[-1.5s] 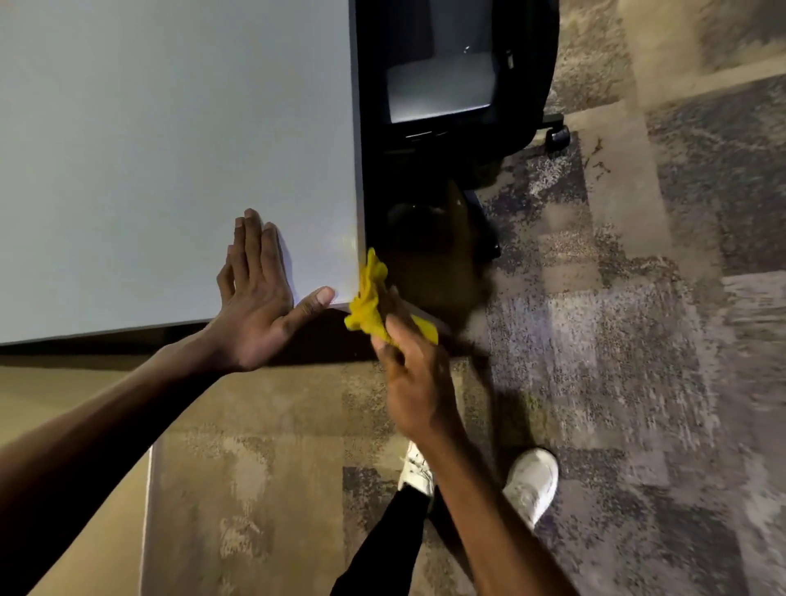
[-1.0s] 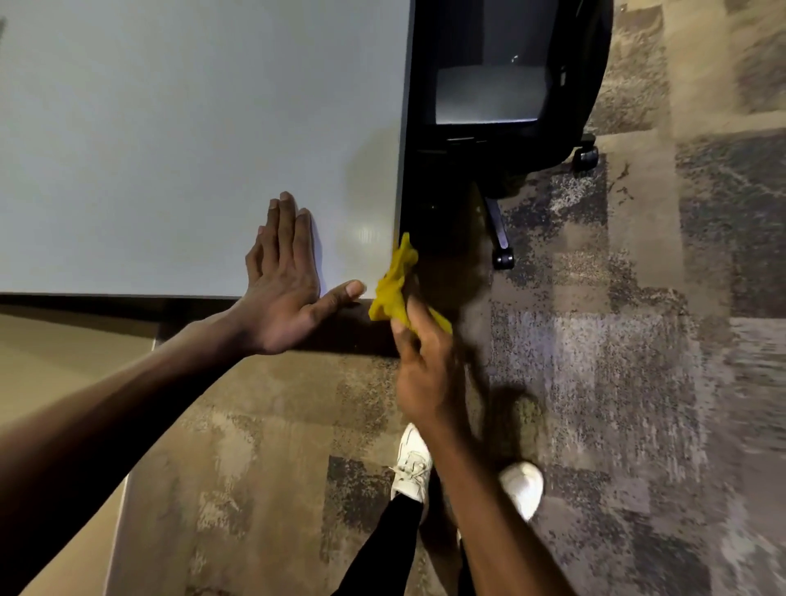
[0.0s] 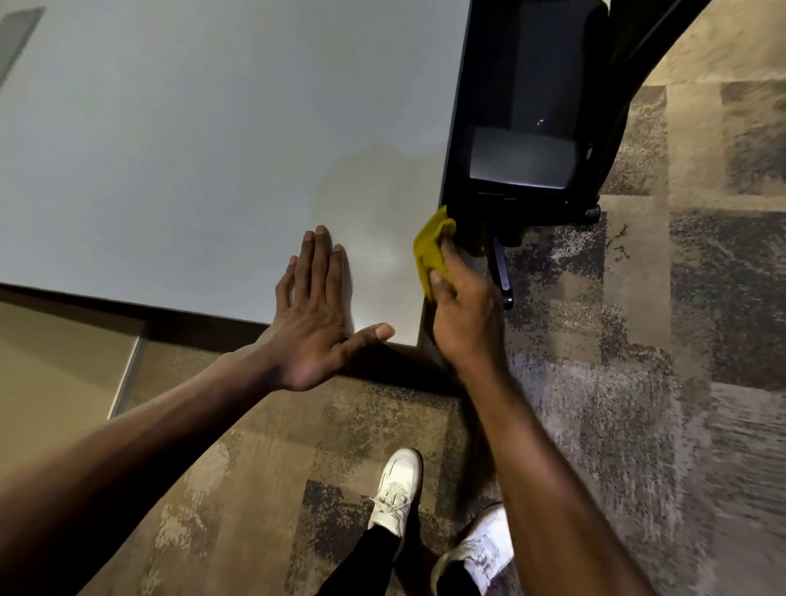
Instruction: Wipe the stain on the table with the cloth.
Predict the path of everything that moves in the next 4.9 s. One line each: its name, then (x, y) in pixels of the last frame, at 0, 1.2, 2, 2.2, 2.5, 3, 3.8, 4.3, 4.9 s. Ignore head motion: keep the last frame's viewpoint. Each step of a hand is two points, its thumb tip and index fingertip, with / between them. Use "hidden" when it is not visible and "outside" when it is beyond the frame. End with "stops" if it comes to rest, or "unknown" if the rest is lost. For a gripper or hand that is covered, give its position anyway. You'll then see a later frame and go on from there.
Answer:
yellow cloth: (431, 248) (395, 362) (341, 347) (359, 331) (315, 332) (316, 336) (394, 251) (369, 268) (364, 275)
left hand: (385, 323)/(335, 243) (347, 314)/(331, 246) (236, 283)/(234, 222) (236, 283)/(232, 222) (237, 282)/(233, 222) (239, 283)/(233, 223) (236, 279)/(230, 220) (184, 279)/(180, 208) (170, 273)/(172, 200)
right hand: (433, 273)/(443, 231) (410, 359)/(440, 325) (338, 360)/(368, 332) (329, 343)/(353, 284) (276, 364)/(303, 294) (286, 372)/(293, 297) (375, 250)/(394, 193) (349, 270)/(372, 225) (343, 284)/(358, 232)

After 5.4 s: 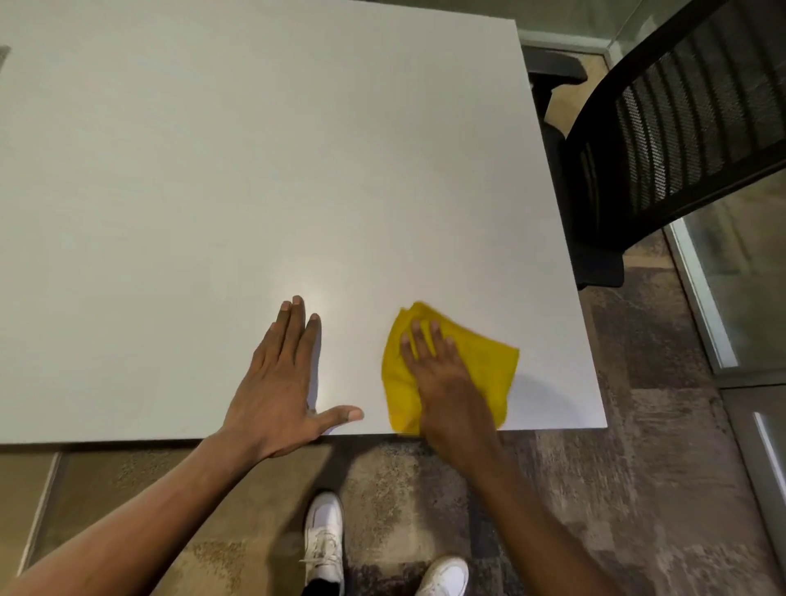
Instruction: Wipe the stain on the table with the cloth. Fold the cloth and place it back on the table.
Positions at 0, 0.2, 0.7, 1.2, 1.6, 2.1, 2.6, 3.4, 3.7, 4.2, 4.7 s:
yellow cloth: (446, 370) (481, 395) (473, 287) (479, 368) (450, 290) (393, 399) (296, 418) (98, 327) (110, 272) (101, 169) (13, 123)
left hand: (363, 405)/(311, 311) (362, 407)/(310, 308) (365, 406)/(310, 306) (370, 406)/(308, 303) (370, 404)/(309, 303) (325, 434)/(307, 318) (272, 360)/(253, 336) (52, 247)/(23, 213) (113, 301)/(98, 224) (72, 173)/(89, 123) outside
right hand: (425, 384)/(409, 333) (461, 419)/(449, 365) (454, 298)/(446, 257) (460, 396)/(440, 337) (424, 306)/(413, 258) (376, 423)/(346, 376) (287, 363)/(303, 338) (83, 282)/(127, 218) (89, 191)/(141, 165) (75, 164)/(127, 105) (92, 138)/(101, 118)

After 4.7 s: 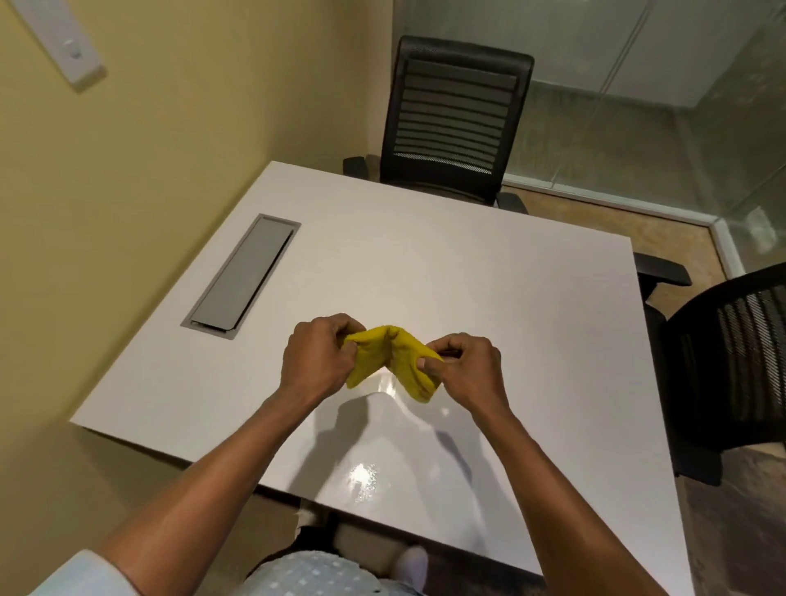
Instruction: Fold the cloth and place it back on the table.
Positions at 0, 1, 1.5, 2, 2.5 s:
yellow cloth: (393, 354) (304, 258) (300, 316) (296, 312) (293, 312)
left hand: (348, 344)/(364, 335) (262, 264)/(271, 258) (255, 345)/(255, 340) (278, 342)/(277, 296) (275, 343)/(278, 296)
right hand: (421, 364)/(426, 355) (347, 285)/(342, 277) (323, 348)/(334, 346) (293, 346)/(314, 309) (294, 341)/(319, 309)

